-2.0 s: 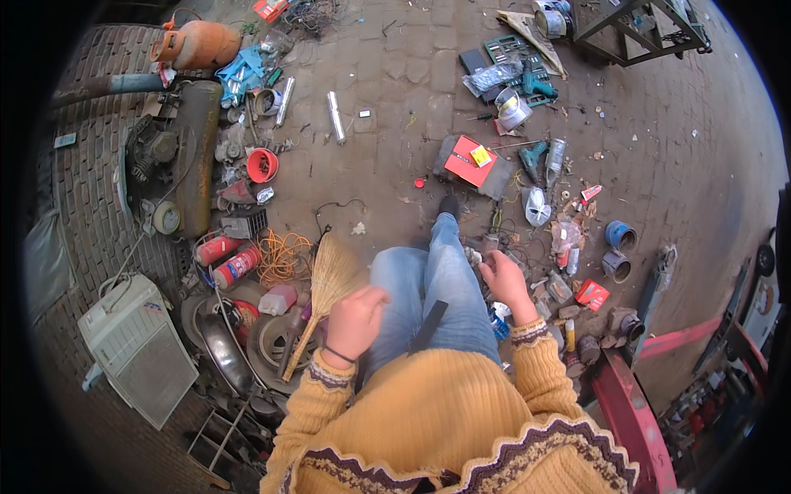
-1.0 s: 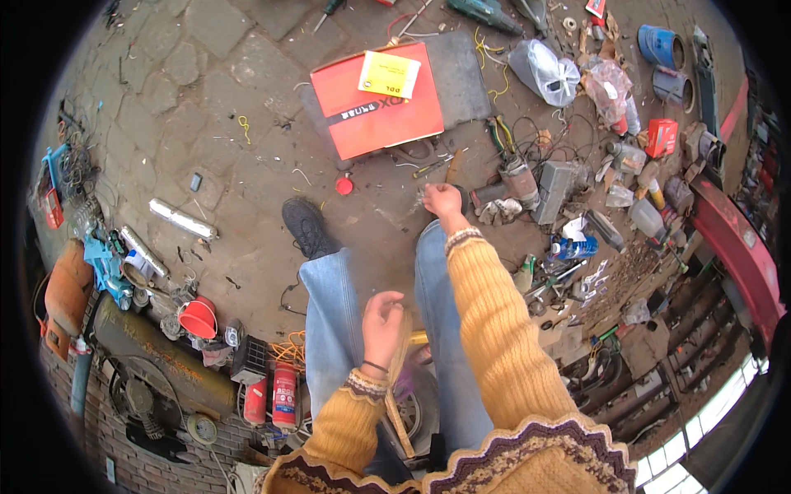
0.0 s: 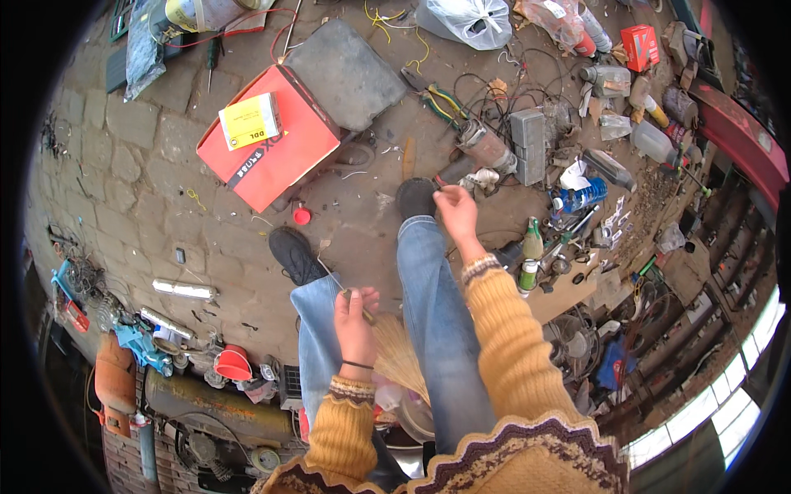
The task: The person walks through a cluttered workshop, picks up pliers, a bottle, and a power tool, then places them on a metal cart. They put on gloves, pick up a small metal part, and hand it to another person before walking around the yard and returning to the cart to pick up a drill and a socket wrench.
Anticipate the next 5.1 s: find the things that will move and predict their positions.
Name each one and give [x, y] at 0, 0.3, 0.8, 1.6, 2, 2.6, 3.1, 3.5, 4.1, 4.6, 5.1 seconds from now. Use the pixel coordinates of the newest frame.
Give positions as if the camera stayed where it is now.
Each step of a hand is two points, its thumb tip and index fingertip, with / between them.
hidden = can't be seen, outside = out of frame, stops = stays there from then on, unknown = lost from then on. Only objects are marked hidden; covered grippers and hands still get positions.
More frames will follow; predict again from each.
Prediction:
red and silver impact wrench: [483, 151] [483, 151] [485, 146] [368, 208] [347, 217] [346, 214] [347, 215] [332, 263] [289, 406] [115, 427] hidden
green and yellow pliers: [438, 100] [438, 100] [438, 100] [438, 100] [438, 100] [438, 100] [425, 103] [443, 192] [480, 366] [157, 439] hidden
left hand: [356, 293]/[362, 291] [367, 298]/[372, 303] [374, 305]/[382, 302] [368, 287]/[377, 272] [356, 270]/[363, 259] [338, 256]/[358, 266] [352, 242]/[365, 248] [357, 276]/[363, 281] [330, 407]/[345, 406] [161, 456]/[167, 441] unknown
right hand: [436, 192]/[443, 189] [439, 167]/[461, 181] [453, 169]/[455, 176] [395, 259]/[414, 237] [373, 253]/[380, 237] [434, 127]/[460, 115] [424, 133]/[448, 120] [449, 209]/[456, 213] [488, 341]/[501, 363] [189, 428]/[221, 460] unknown

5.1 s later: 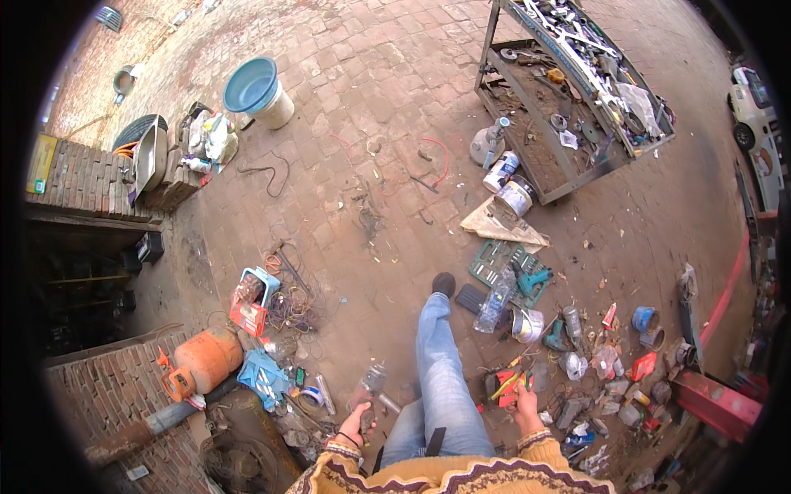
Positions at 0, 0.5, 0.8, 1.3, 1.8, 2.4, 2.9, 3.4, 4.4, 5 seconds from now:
small black and yellow screwdriver: hidden hidden [359, 178] [400, 106] [422, 138] stops
red and silver impact wrench: [368, 388] [340, 250] [373, 156] [410, 96] [414, 108] stops
green and yellow pliers: [513, 380] [496, 258] [456, 184] [434, 118] [444, 119] stops
grey pump sprayer: [487, 144] [487, 144] [487, 144] [487, 144] [487, 144] [485, 148] [477, 208] [476, 220] stops
open paint can with dark rim: [514, 199] [514, 199] [514, 199] [514, 199] [514, 199] [514, 199] [514, 199] [514, 199] [525, 232] [519, 208]
left hand: [367, 404]/[371, 413] [342, 270]/[342, 281] [380, 169]/[377, 177] [416, 103]/[411, 109] [425, 122]/[412, 129] [424, 205]/[424, 206] [427, 195]/[430, 196] [431, 194]/[434, 195] [437, 192]/[439, 194] [437, 190]/[440, 192]
right hand: [519, 384]/[518, 390] [497, 271]/[499, 282] [458, 192]/[456, 200] [434, 120]/[433, 127] [451, 144]/[459, 151] [485, 165]/[488, 172] [471, 234]/[479, 240] [512, 265]/[514, 265] [514, 237]/[522, 246] [503, 185]/[522, 189]

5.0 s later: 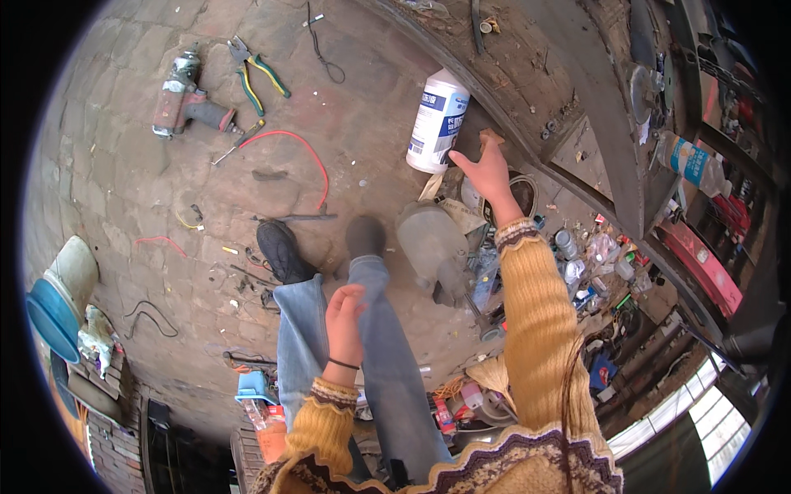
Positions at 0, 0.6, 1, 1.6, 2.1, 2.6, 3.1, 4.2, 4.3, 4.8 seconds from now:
white bottle with red cap: [438, 121] [372, 139] [359, 167] [403, 197] [419, 203] stops
left hand: [353, 293]/[360, 289] [351, 290]/[357, 286] [359, 294]/[366, 289] [357, 296]/[364, 291] [357, 297]/[365, 292] [359, 297]/[365, 292] [358, 295]/[364, 290] [329, 276]/[335, 272] [327, 276]/[334, 271] [342, 274]/[350, 270]
right hand: [451, 154]/[486, 137] [371, 158]/[405, 114] [359, 175]/[365, 119] [437, 209]/[458, 193] [457, 226]/[478, 210] [451, 227]/[473, 209] [450, 228]/[471, 208] [464, 27]/[460, 22] [478, 25]/[477, 16] [496, 35]/[505, 27]

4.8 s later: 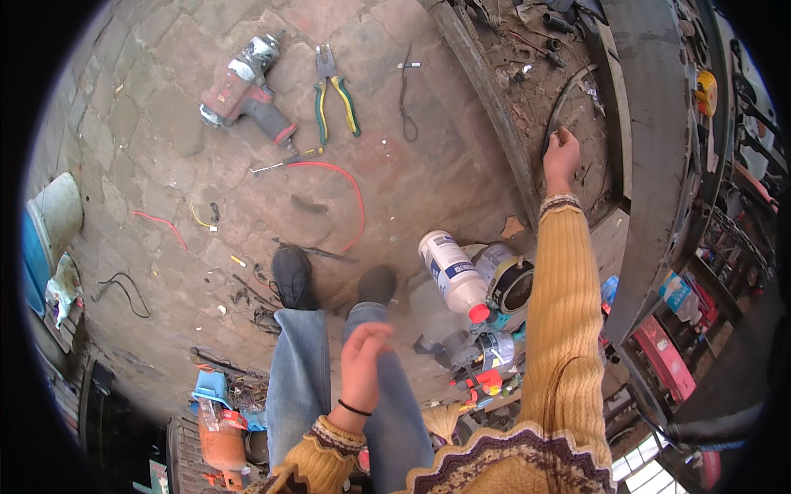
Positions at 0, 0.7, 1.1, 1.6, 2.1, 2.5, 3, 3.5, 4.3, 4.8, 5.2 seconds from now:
small black and yellow screwdriver: [288, 161] [288, 161] [288, 161] [288, 161] [288, 161] [288, 161] [288, 161] [288, 161] [288, 161] [288, 161] [318, 137]
red and silver impact wrench: [242, 89] [242, 89] [242, 89] [242, 89] [242, 89] [242, 89] [242, 89] [231, 90] [553, 101] [539, 103] [539, 103]
small brass and white part: [556, 133] [578, 166] [357, 189] stops
short black rubber hose: [562, 99] [562, 99] [562, 99] [559, 105] [542, 63] [506, 33] stops
left hand: [378, 333]/[386, 332] [376, 335]/[384, 331] [377, 334]/[384, 329] [377, 336]/[385, 331] [384, 331]/[391, 328] [369, 329]/[375, 325] [341, 338]/[346, 332] [331, 335]/[338, 328] [361, 330]/[368, 327] [358, 327]/[365, 324] [339, 326]/[344, 324]
right hand: [552, 136]/[562, 130] [567, 158]/[571, 157] [502, 164]/[506, 153] [548, 144]/[556, 144] [529, 115]/[539, 116] [337, 132]/[351, 113] [270, 136]/[292, 110] [233, 142]/[253, 148] [545, 102]/[542, 115] [321, 164]/[314, 157] [324, 146]/[335, 132]

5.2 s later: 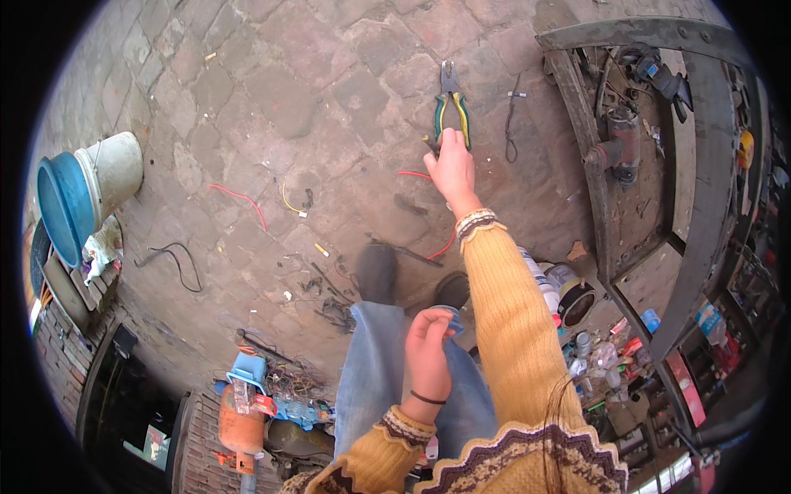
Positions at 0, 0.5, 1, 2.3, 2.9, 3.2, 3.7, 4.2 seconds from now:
small black and yellow screwdriver: [431, 144] [455, 111] [453, 149] hidden hidden hidden hidden hidden
green and yellow pliers: [450, 101] [450, 104] [441, 132] hidden hidden hidden hidden hidden
left hand: [443, 320]/[448, 318] [432, 317]/[437, 313] [418, 321]/[423, 319] unknown
right hand: [431, 153]/[443, 143] [461, 138]/[473, 136] [443, 163]/[454, 167] unknown

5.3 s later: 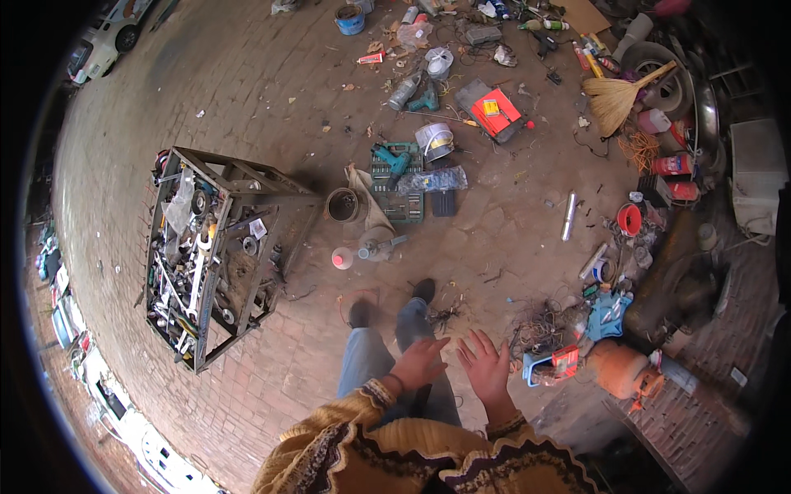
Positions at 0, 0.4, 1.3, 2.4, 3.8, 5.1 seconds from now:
dark green handled screwdriver: hidden hidden hidden [467, 124] [498, 171] [462, 196]
long yellow-handled probe with red wire: [451, 119] [451, 119] [451, 119] [451, 119] [477, 150] [445, 184]
left hand: [444, 365]/[446, 344] [406, 312]/[396, 302] [508, 226]/[505, 228] [483, 196]/[485, 197] [482, 196]/[485, 196] [468, 195]/[473, 198]
right hand: [504, 339]/[476, 330] [532, 303]/[522, 302] [503, 171]/[504, 170] [469, 130]/[473, 122] [495, 177]/[498, 176] [454, 154]/[451, 145]

